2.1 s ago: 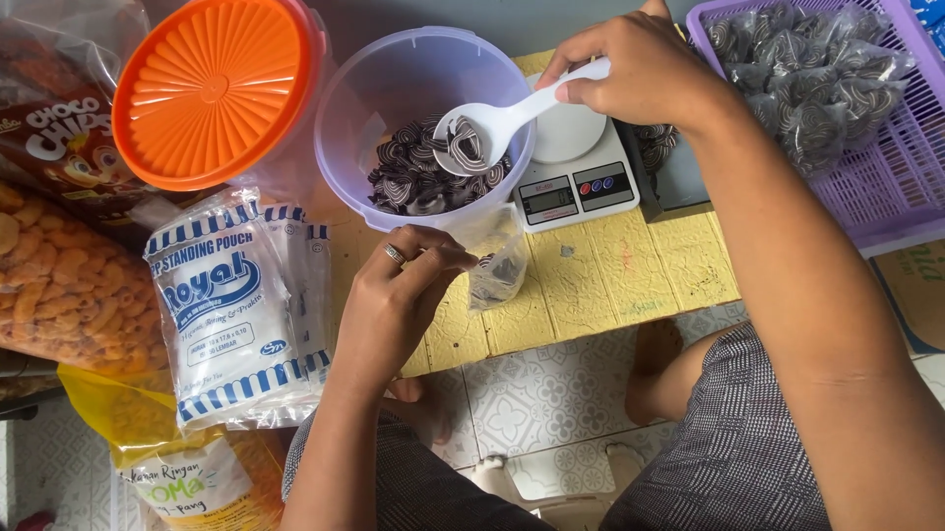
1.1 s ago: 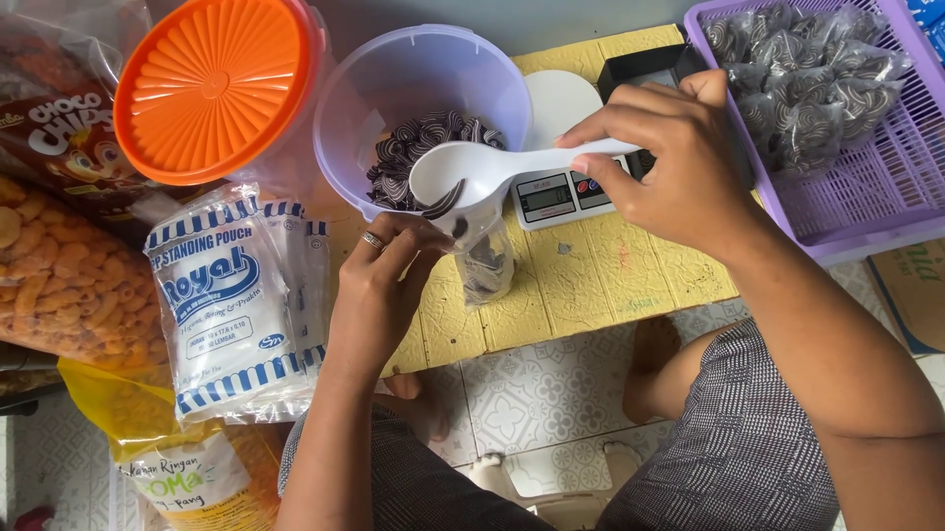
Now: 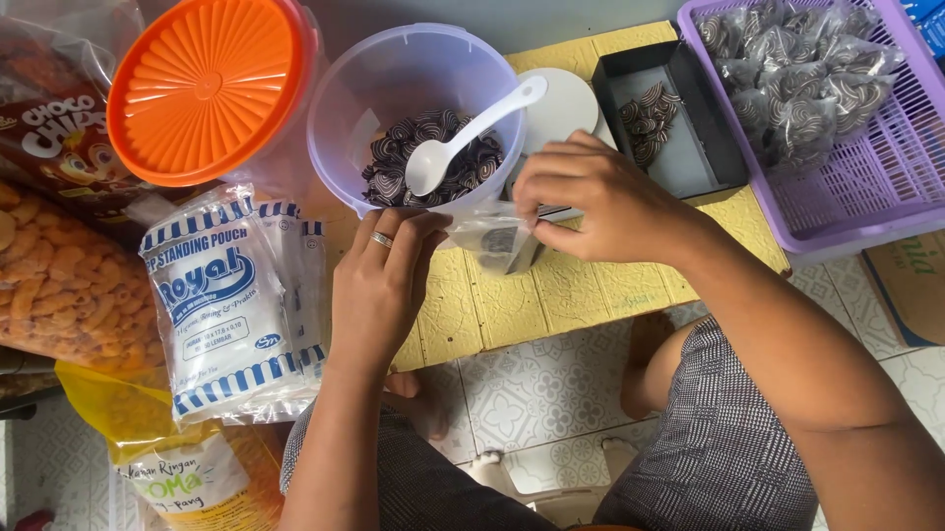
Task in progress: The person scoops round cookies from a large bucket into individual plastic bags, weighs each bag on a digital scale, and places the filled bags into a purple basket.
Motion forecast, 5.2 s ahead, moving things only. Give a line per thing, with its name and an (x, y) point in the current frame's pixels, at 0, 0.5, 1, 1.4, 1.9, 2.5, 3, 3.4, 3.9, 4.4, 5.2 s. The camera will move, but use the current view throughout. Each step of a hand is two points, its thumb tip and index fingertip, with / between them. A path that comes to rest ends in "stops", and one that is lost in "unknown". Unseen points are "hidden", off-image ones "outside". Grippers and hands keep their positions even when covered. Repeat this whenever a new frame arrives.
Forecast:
small clear plastic bag: (495, 239) (507, 229) (523, 221) (548, 237) (573, 225) (548, 241) (598, 213) (570, 242) (616, 256) (576, 226) (572, 107)
left hand: (437, 230)/(443, 226) (550, 277)/(499, 200) (544, 246)/(534, 235) (540, 228)/(541, 227) (527, 207)/(531, 212) (543, 233)/(504, 191) (605, 242)/(607, 225) (577, 233)/(583, 241) (607, 319)/(612, 216) (587, 228)/(539, 193) (574, 138)/(531, 87)
right hand: (529, 223)/(533, 227) (560, 209)/(574, 207) (703, 101)/(740, 73) (584, 197)/(588, 177) (602, 205)/(596, 207) (597, 212)/(620, 210) (648, 144)/(662, 156) (635, 170)/(561, 213) (636, 182)/(618, 182) (614, 255)/(587, 239) (583, 140)/(589, 134)

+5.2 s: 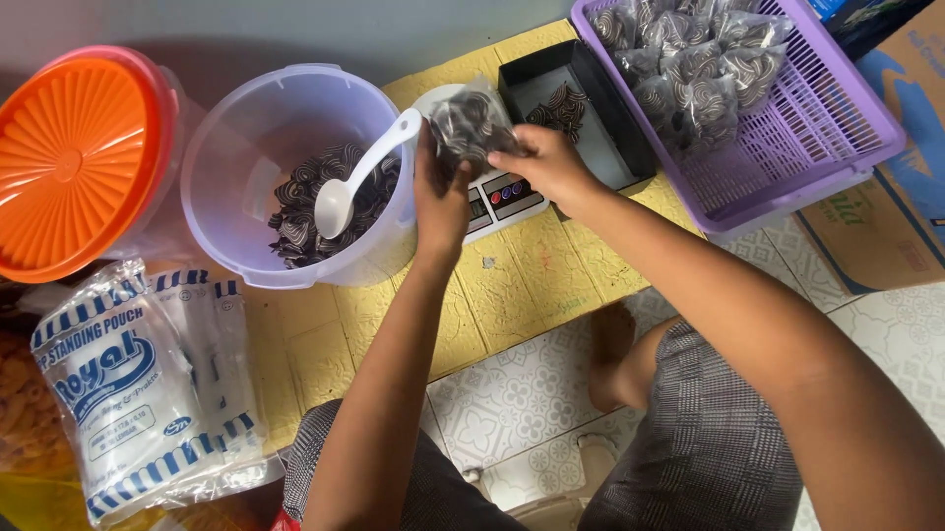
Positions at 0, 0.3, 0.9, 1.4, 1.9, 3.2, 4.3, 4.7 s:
small clear plastic bag: (470, 127) (455, 126) (454, 131) (452, 131) (454, 133) (668, 110) (694, 139) (700, 137)
left hand: (473, 159)/(421, 114) (460, 154)/(422, 112) (452, 158)/(418, 126) (448, 159)/(416, 125) (449, 154)/(417, 122) (662, 133)/(638, 85) (714, 195)/(712, 167) (595, 196)/(580, 200)
right hand: (490, 157)/(497, 149) (474, 141)/(491, 122) (497, 107)/(507, 96) (555, 109)/(547, 99) (517, 112)/(510, 104) (673, 102)/(677, 68) (701, 162)/(696, 137) (602, 170)/(599, 167)

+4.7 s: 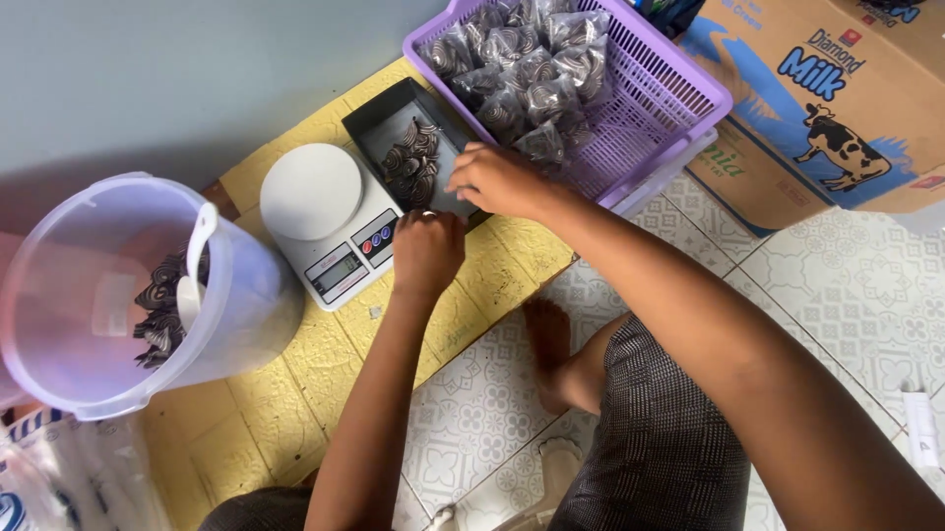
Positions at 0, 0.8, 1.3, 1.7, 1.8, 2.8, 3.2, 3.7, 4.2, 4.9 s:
small clear plastic bag: hidden (442, 197) (408, 142) (391, 193) (383, 204) (324, 294) (313, 302) (328, 281) (308, 307) (294, 311)
left hand: (461, 223)/(451, 229) (447, 227)/(433, 199) (419, 167)/(370, 112) (406, 245)/(379, 207) (362, 227)/(355, 226) (358, 314)/(339, 332) (313, 316)/(285, 303) (344, 326)/(355, 325) (269, 350)/(263, 332) (259, 346)/(255, 311)
right hand: (460, 197)/(456, 195) (456, 189)/(454, 193) (429, 96)/(431, 95) (438, 168)/(390, 129) (425, 182)/(383, 134) (324, 285)/(315, 276) (334, 307)/(317, 311) (342, 280)/(338, 265) (353, 295)/(349, 308) (310, 275)/(296, 283)

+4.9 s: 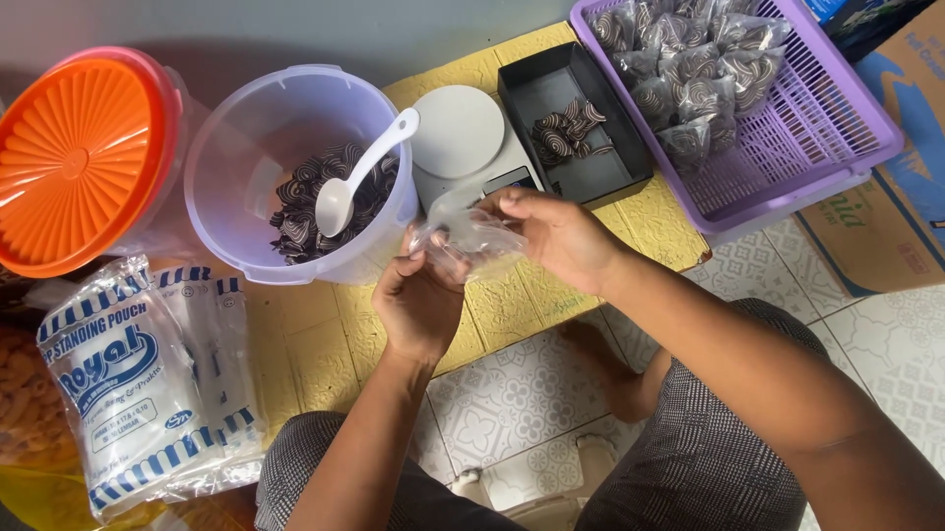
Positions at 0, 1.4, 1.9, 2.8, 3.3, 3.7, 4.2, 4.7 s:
white plastic spoon: (357, 176) (357, 176) (357, 176) (357, 176) (357, 176) (351, 182) (330, 160) (350, 159)
small clear plastic bag: (467, 236) (471, 211) (478, 245) (499, 294) (411, 326) (367, 343) (366, 326) (392, 346)
left hand: (422, 261)/(423, 227) (515, 273)/(525, 269) (425, 246)/(394, 239) (522, 301)/(490, 274) (374, 314)/(381, 308) (328, 340)/(357, 328) (322, 342)/(353, 293) (345, 348)/(386, 318)
right hand: (503, 204)/(480, 209) (520, 232)/(490, 217) (516, 271)/(474, 231) (518, 311)/(509, 289) (387, 210)/(386, 208) (387, 158)/(373, 174) (353, 115)/(368, 143) (378, 114)/(378, 141)

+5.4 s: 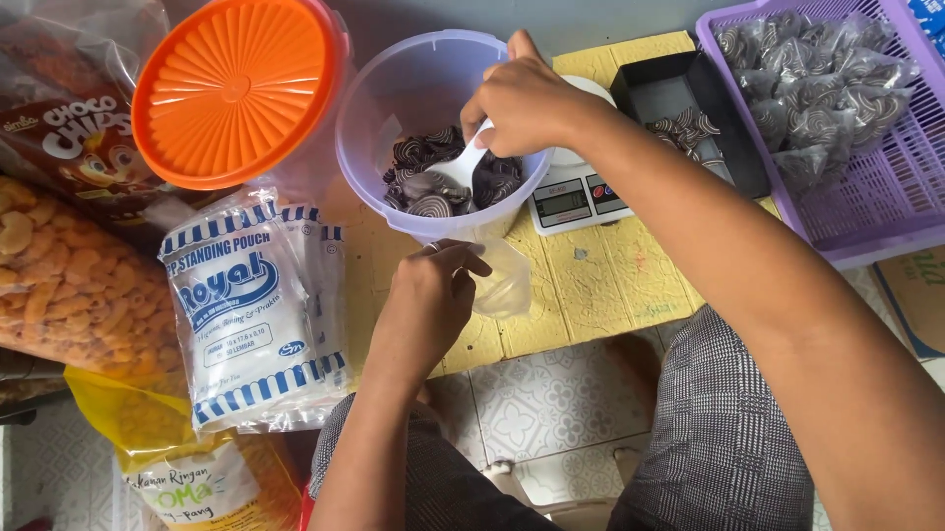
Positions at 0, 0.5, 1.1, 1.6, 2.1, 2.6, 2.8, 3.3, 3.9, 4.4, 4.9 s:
white plastic spoon: (470, 159) (488, 128) (542, 183) (553, 203) (549, 196) (545, 188) (537, 162) (473, 130) (493, 156) (480, 167) (509, 115)
small clear plastic bag: (501, 280) (511, 273) (527, 269) (546, 269) (542, 267) (515, 258) (510, 264) (506, 275) (488, 290) (499, 288) (506, 265)
left hand: (452, 281)/(487, 275) (481, 276)/(493, 246) (484, 270)/(496, 244) (522, 262)/(511, 245) (516, 272)/(507, 235) (498, 274)/(501, 224) (488, 280)/(498, 228) (475, 287)/(501, 246) (450, 289)/(477, 253) (461, 293)/(495, 255) (489, 273)/(488, 227)
right hand: (479, 145)/(474, 152) (519, 102)/(513, 104) (599, 169)/(588, 170) (615, 204)/(620, 204) (612, 201)/(615, 199) (600, 203)/(611, 199) (584, 190)/(596, 178) (541, 128)/(502, 111) (518, 141)/(502, 142) (523, 125)/(487, 150) (574, 77)/(546, 76)

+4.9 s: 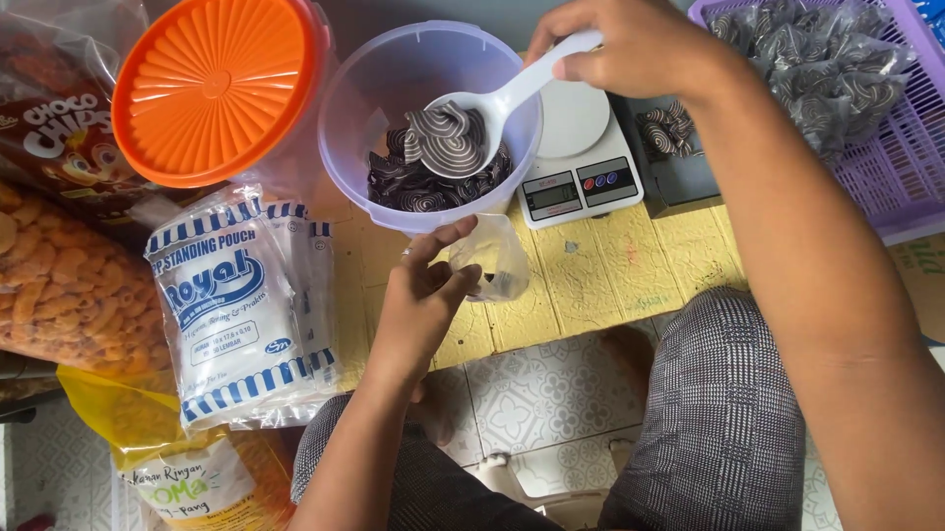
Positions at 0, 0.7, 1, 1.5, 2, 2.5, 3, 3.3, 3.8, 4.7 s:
white plastic spoon: (495, 108) (582, 190) (576, 194) (585, 207) (579, 182) (497, 173) (483, 201) (494, 220) (483, 243) (535, 175)
small clear plastic bag: (493, 261) (507, 273) (506, 269) (506, 264) (514, 270) (515, 256) (505, 253) (514, 255) (516, 262) (522, 263)
left hand: (475, 269)/(475, 222) (501, 274)/(491, 217) (508, 275)/(493, 221) (503, 281)/(494, 233) (512, 279)/(489, 233) (513, 277)/(485, 225) (509, 275)/(479, 225) (498, 283)/(482, 229) (502, 287)/(487, 230) (509, 279)/(521, 223)
right hand: (560, 68)/(532, 67) (658, 115)/(618, 152) (639, 132)/(643, 159) (653, 126)/(651, 168) (654, 119)/(654, 150) (531, 234)/(528, 223) (528, 252)/(527, 218) (548, 238)/(525, 216) (542, 240)/(529, 230) (537, 245)/(519, 237)

